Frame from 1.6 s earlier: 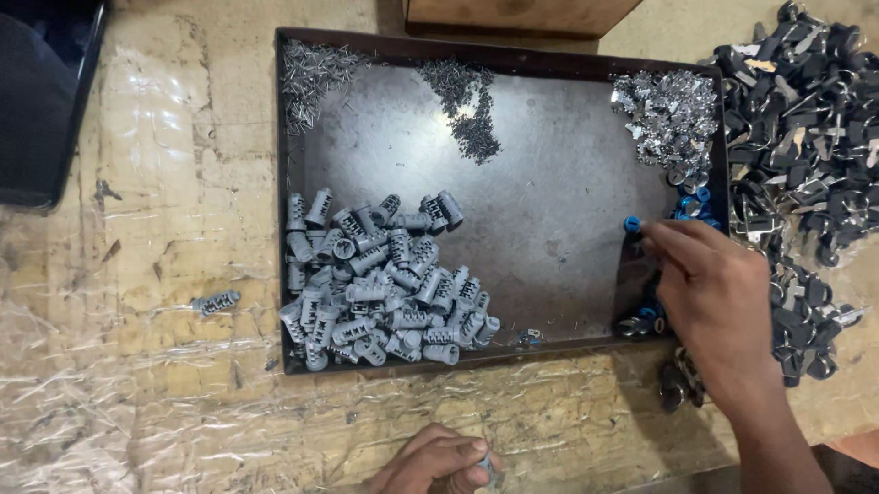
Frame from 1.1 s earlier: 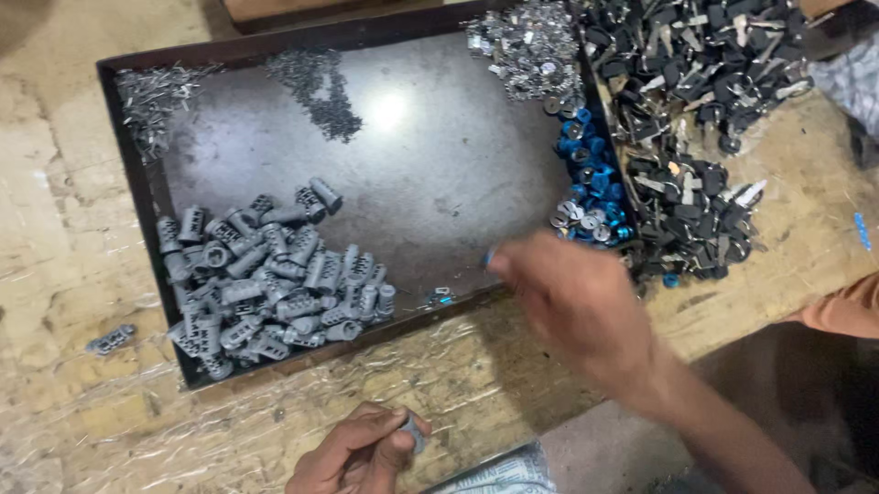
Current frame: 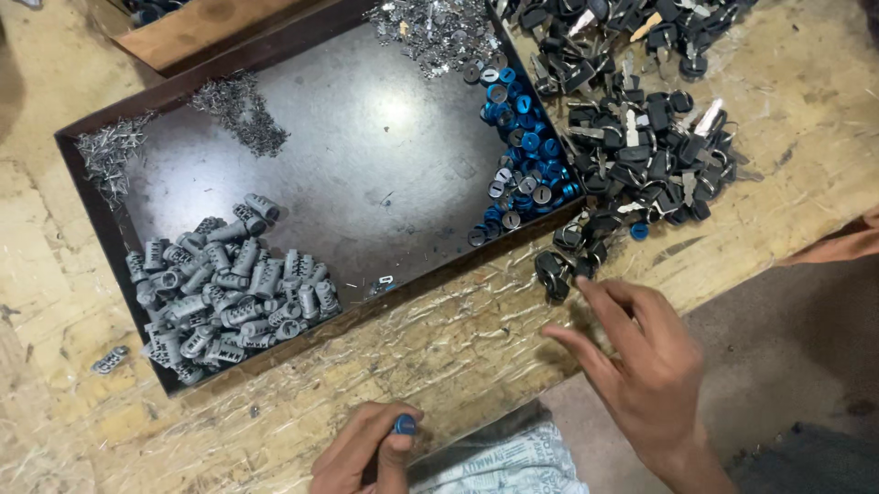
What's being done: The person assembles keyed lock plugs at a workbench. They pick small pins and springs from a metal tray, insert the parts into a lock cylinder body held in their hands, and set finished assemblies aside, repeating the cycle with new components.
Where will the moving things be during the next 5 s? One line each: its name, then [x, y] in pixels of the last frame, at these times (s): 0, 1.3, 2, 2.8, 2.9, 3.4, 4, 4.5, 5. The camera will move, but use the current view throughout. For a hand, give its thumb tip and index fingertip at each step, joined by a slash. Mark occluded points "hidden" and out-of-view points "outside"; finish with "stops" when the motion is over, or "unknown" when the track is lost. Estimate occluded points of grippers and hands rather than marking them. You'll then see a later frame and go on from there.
grey lock plug: [400, 439] hidden hidden hidden hidden hidden [479, 352] [436, 357] [363, 365]
blue lock cap: [404, 424] [404, 436] [385, 450] [378, 450] [371, 448] [408, 402] hidden hidden [380, 371]
black-headed keys on a ring: hidden [455, 444] [403, 451] [404, 456] [402, 454] [423, 404] hidden hidden [395, 376]
left hand: [410, 426]/[412, 413] [428, 428]/[428, 414] [410, 487]/[394, 424] [377, 487]/[383, 430] [372, 471]/[373, 428] [404, 409]/[415, 385] [482, 348]/[479, 330] [459, 351]/[459, 333] [431, 401]/[443, 387]
right hand: [540, 327]/[562, 290] [510, 422]/[499, 398] [486, 424]/[480, 392] [460, 449]/[439, 422] [463, 442]/[447, 417] [458, 395]/[461, 384] [479, 71]/[475, 54] [429, 82]/[444, 70] [532, 369]/[527, 347]

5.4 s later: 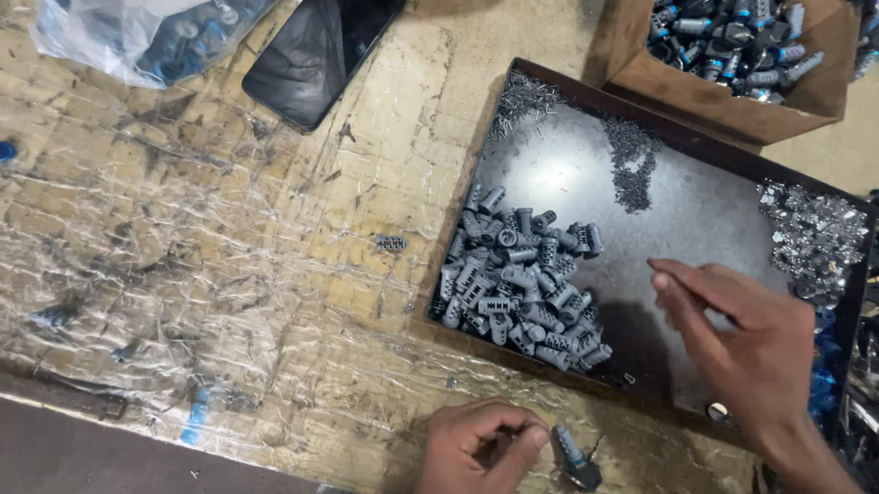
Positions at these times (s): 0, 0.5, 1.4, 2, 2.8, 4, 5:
left hand: [543, 439]/[543, 437] [552, 453]/[537, 465] [544, 463]/[530, 473] [523, 434]/[519, 443] [527, 437]/[523, 442] outside [544, 420]/[531, 423]
right hand: [660, 292]/[660, 270] [673, 265]/[678, 252] [690, 257]/[691, 252] [722, 306]/[695, 318] [676, 274]/[679, 258] outside [561, 159]/[545, 140]

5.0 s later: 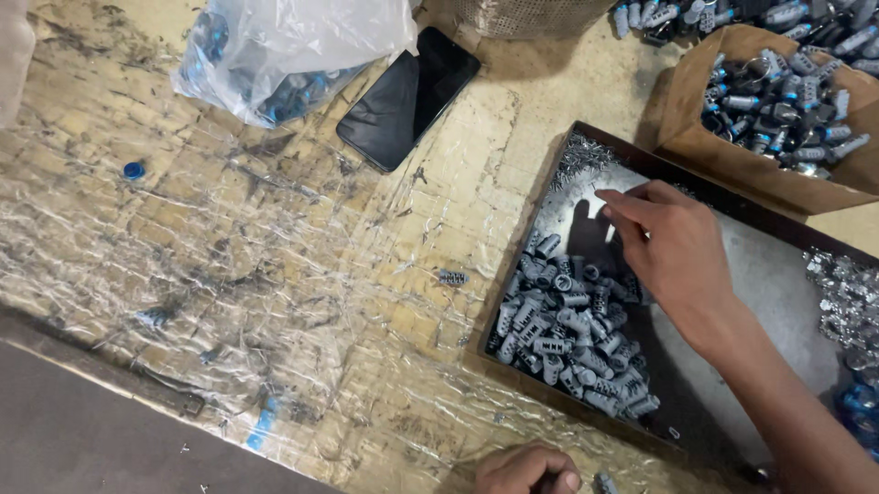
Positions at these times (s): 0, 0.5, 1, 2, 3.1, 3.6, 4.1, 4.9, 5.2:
grey lock plug: [647, 298] [647, 298] [647, 298] [647, 298] [708, 390] outside outside outside outside
left hand: [578, 470]/[564, 472] [577, 480]/[565, 484] outside outside [573, 482]/outside outside outside outside outside
right hand: [610, 214]/[596, 195] [623, 231]/[617, 222] outside outside [700, 409]/[710, 368] outside outside outside outside

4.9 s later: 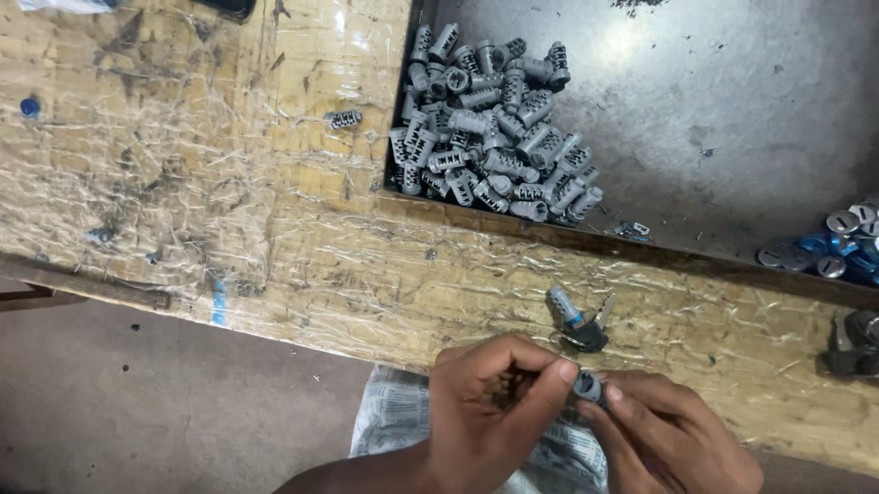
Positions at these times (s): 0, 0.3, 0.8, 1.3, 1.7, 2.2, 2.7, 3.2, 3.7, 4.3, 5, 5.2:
grey lock plug: [563, 305] [563, 305] [563, 305] [563, 305] [563, 305] [563, 305] [563, 305] [563, 305] [563, 305] [563, 305] [610, 295] [626, 303]
blue lock cap: [574, 322] [574, 322] [574, 322] [574, 322] [574, 322] [574, 322] [574, 322] [574, 322] [574, 322] [574, 322] [631, 315] [638, 325]
black-headed keys on a ring: [586, 338] [586, 338] [586, 338] [586, 338] [586, 338] [586, 338] [586, 338] [586, 338] [586, 338] [586, 338] [640, 327] [645, 348]
grey lock plug: [588, 387] [581, 388] [582, 392] [580, 384] [537, 362] [480, 319] [486, 333] [493, 335] [580, 399] hidden hidden hidden
blue lock cap: hidden hidden hidden hidden hidden hidden [826, 131] [807, 141] [585, 393] [536, 392] [528, 334] [562, 359]
left hand: [564, 373]/[561, 384] [555, 369]/[552, 378] [558, 370]/[555, 386] [565, 382]/[562, 372] [528, 357]/[529, 351] [485, 305]/[501, 321] [492, 314]/[501, 333] [486, 303]/[496, 302] [576, 402]/[571, 387] [542, 399]/[553, 377] [524, 334]/[534, 331] [558, 371]/[567, 357]
right hand: [582, 407]/[609, 385] [579, 410]/[597, 384] [585, 411]/[594, 391] [586, 403]/[589, 387] [556, 370]/[560, 373] outside [833, 156]/[863, 119] [854, 177]/[829, 122] [586, 400]/[596, 388] [541, 385]/[554, 397] [658, 340]/[654, 320] [645, 374]/[660, 361]

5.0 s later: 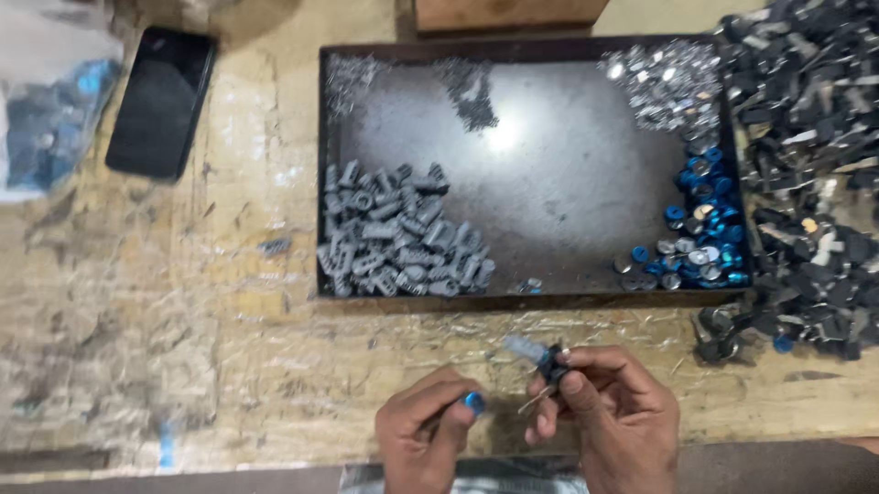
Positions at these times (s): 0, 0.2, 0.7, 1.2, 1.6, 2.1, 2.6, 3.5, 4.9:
grey lock plug: [523, 347] [534, 351] [495, 388] [506, 378] [492, 388] [719, 154] hidden hidden hidden
blue lock cap: [544, 360] [548, 367] [511, 399] [520, 389] [509, 390] hidden hidden hidden hidden
black-headed keys on a ring: [555, 368] [561, 384] [528, 409] [536, 403] [527, 398] hidden hidden hidden hidden
blue lock cap: [472, 401] [501, 414] [503, 443] [496, 412] hidden hidden hidden hidden hidden
left hand: [468, 401]/[478, 397] [499, 426]/[506, 411] [504, 450]/[503, 447] [492, 415]/[495, 406] [491, 410]/[499, 406] [474, 373]/[495, 386] [478, 394]/[486, 413] [442, 348]/[453, 366] [504, 377]/[512, 371]
right hand: [576, 376]/[569, 359] [573, 409]/[582, 394] [526, 419]/[538, 423] [537, 397]/[525, 426] [532, 391]/[521, 402] [701, 177]/[711, 140] [671, 18]/[667, 19] [640, 133]/[648, 124] [542, 178]/[538, 168]

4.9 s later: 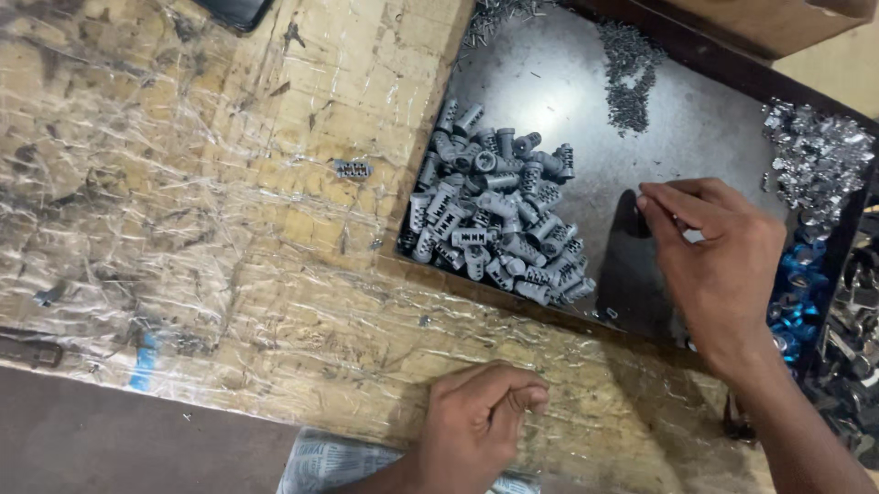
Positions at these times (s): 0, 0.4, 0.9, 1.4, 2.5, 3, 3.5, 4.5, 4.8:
grey lock plug: [578, 291] [578, 291] [578, 291] [578, 291] [578, 291] [578, 291] [578, 291] [659, 342] [569, 429]
small shiny metal plate: hidden hidden [574, 421] [582, 443] hidden [573, 437] [562, 422] [539, 391] [569, 429]
left hand: [528, 387]/[541, 386] [549, 394]/[542, 390] [558, 425]/[563, 427] [577, 447]/[577, 456] [525, 386]/[534, 391] [554, 431]/[566, 426] [562, 443]/[569, 442] [528, 382]/[533, 399] [559, 415]/[561, 440]
right hand: [646, 202]/[648, 189] [646, 165]/[655, 159] [602, 446]/[585, 432] [594, 444]/[584, 425] [578, 416]/[583, 412] [565, 455]/[575, 458] [579, 459]/[586, 440] [649, 351]/[664, 336] [573, 438]/[586, 418]

